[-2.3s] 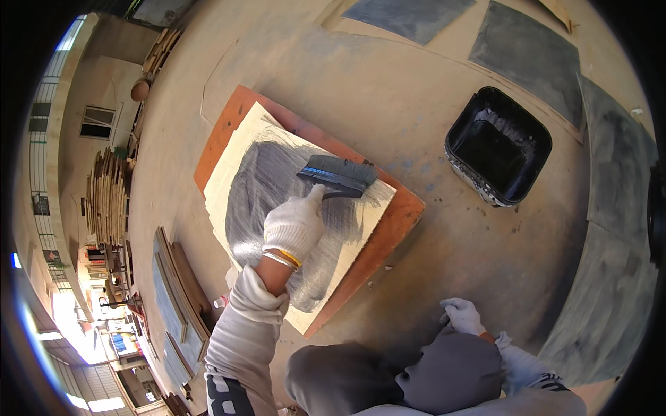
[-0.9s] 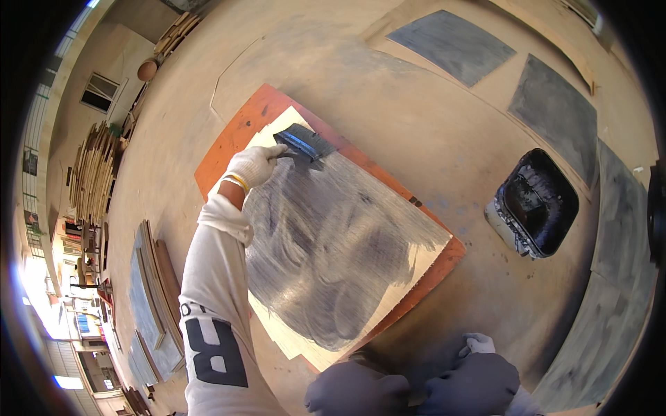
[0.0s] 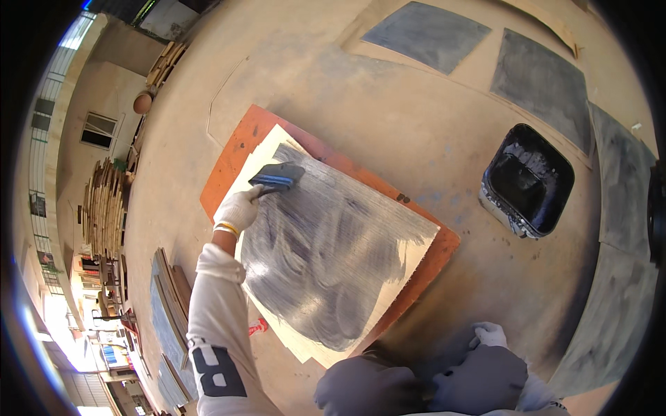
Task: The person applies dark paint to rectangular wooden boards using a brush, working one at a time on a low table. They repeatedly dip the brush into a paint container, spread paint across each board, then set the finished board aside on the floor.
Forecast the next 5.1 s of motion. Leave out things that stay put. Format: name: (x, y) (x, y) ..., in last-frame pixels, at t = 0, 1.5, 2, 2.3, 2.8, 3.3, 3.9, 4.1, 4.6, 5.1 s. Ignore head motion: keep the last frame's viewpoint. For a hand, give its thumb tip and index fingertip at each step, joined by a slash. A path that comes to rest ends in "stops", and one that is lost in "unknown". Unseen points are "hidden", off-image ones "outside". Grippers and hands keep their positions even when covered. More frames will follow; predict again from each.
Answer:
wide paint brush: (274, 181) (276, 205) (270, 177) (250, 232) (239, 248) (275, 164) (279, 178) (252, 236) (258, 267) (257, 260)
left hand: (264, 198)/(273, 186) (308, 384)/(308, 373) (382, 368)/(387, 362) (387, 356)/(391, 349) (386, 357)/(391, 350) (386, 364)/(391, 357) stops
right hand: (480, 331)/(475, 326) (291, 203)/(288, 191) (277, 185)/(282, 179) (256, 230)/(263, 223) (249, 258)/(255, 251) (286, 173)/(283, 167) (288, 183)/(285, 177) (268, 232)/(265, 227) (269, 253)/(263, 254) (255, 238)/(253, 245)

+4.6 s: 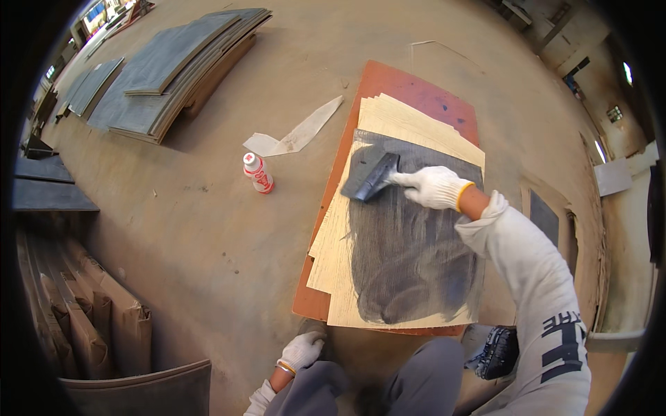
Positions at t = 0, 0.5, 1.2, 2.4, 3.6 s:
wide paint brush: (375, 177) (373, 168) (360, 218) (352, 295) (365, 296)
right hand: (410, 193)/(392, 180) (408, 167)/(389, 159) (402, 211)/(383, 202) (402, 297)/(378, 284) (400, 279)/(386, 271)

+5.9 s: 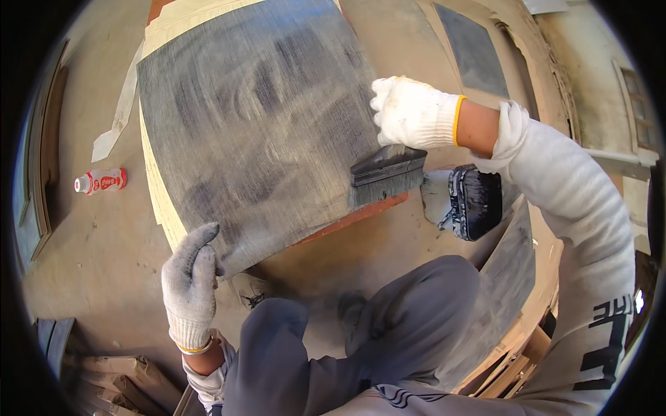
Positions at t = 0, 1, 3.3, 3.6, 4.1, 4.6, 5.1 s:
wide paint brush: (387, 172) (367, 180) (441, 122) (457, 114) (497, 318) outside outside
thin wooden veneer board: (260, 130) (254, 127) (295, 143) (323, 124) (535, 233) (409, 389) (386, 399)
left hand: (206, 249)/(213, 230) (205, 253)/(211, 235) (153, 244)/(175, 243) (125, 192)/(167, 203) (506, 95)/(486, 132) (430, 344)/(419, 344) (386, 373)/(375, 369)
right hand: (402, 136)/(406, 133) (366, 139)/(373, 135) (410, 151)/(404, 152) (426, 138)/(411, 144) (483, 314)/(481, 307) outside outside

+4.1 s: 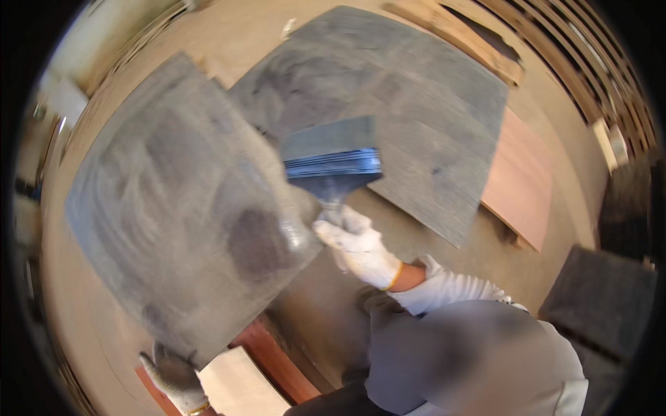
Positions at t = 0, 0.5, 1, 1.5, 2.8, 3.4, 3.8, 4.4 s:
wide paint brush: (332, 168) (551, 286) (570, 271) (531, 303) (570, 208) (570, 207) (574, 211) (421, 179)
thin wooden veneer board: (187, 208) (485, 202) (506, 207) (521, 208) (526, 153) (527, 151) (523, 145) (523, 145)
left hand: (140, 355)/(163, 331) (411, 211)/(418, 213) (464, 235)/(464, 236) (490, 267)/(491, 253) (489, 177)/(486, 154) (490, 176)/(488, 152) (492, 189)/(494, 165) (366, 315)/(357, 286)
right hand: (319, 227)/(316, 219) (531, 286)/(529, 279) (556, 269)/(554, 265) (514, 299)/(513, 297) (556, 207)/(552, 212) (555, 206)/(553, 210) (558, 210)/(556, 212) (445, 203)/(439, 177)

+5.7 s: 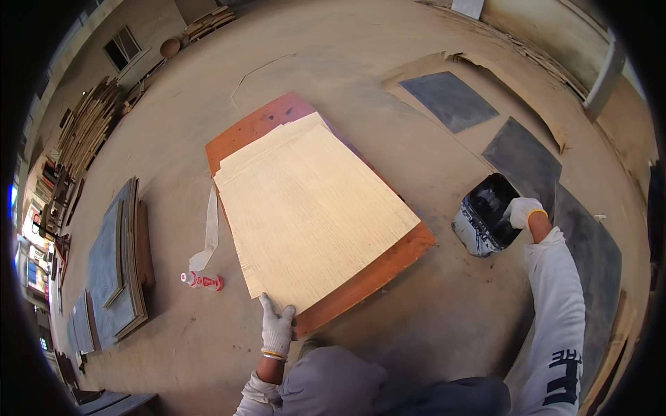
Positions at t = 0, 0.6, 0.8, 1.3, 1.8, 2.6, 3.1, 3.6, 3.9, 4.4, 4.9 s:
wide paint brush: (499, 211) (516, 206) (515, 214) (521, 197) (327, 210) (327, 213) (324, 170) (343, 204) (313, 146) (341, 234) (364, 201)
left hand: (291, 309)/(262, 295) (305, 308)/(280, 290) (294, 311)/(274, 293) (286, 304)/(268, 287) (266, 280)/(257, 267) (256, 235)/(246, 221) stops
right hand: (517, 221)/(507, 216) (535, 227)/(529, 228) (534, 229)/(527, 232) (537, 221)/(529, 218) (353, 235)/(346, 213) (352, 230)/(342, 214) (340, 182)/(340, 175) (370, 216)/(360, 206) (327, 151)/(327, 148) (359, 259)/(359, 243) (379, 220)/(379, 211)

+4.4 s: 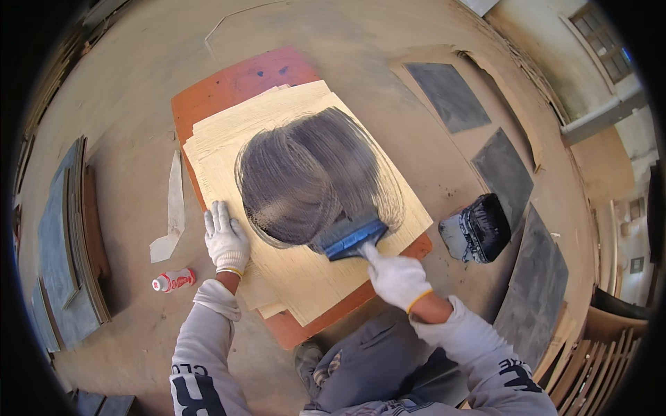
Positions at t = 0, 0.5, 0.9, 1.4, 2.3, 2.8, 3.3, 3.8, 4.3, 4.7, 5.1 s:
wide paint brush: (354, 237) (382, 203) (379, 248) (315, 221) (387, 236) (299, 159) (257, 171) (343, 184) (379, 196) (398, 198) (401, 188)
left hand: (232, 221)/(220, 203) (237, 217)/(224, 199) (236, 216)/(224, 197) (239, 213)/(227, 195) (230, 219)/(219, 200) (235, 223)/(215, 213) (241, 229)/(221, 216) (236, 225)/(218, 214) (230, 222)/(212, 211) stops
right hand: (374, 267)/(371, 248) (398, 228)/(396, 217) (393, 277)/(386, 250) (340, 245)/(330, 225) (405, 266)/(401, 249) (322, 177)/(313, 172) (279, 196)/(272, 181) (350, 212)/(353, 197) (357, 209)/(353, 213) (383, 207)/(381, 209) (384, 192)/(381, 195)

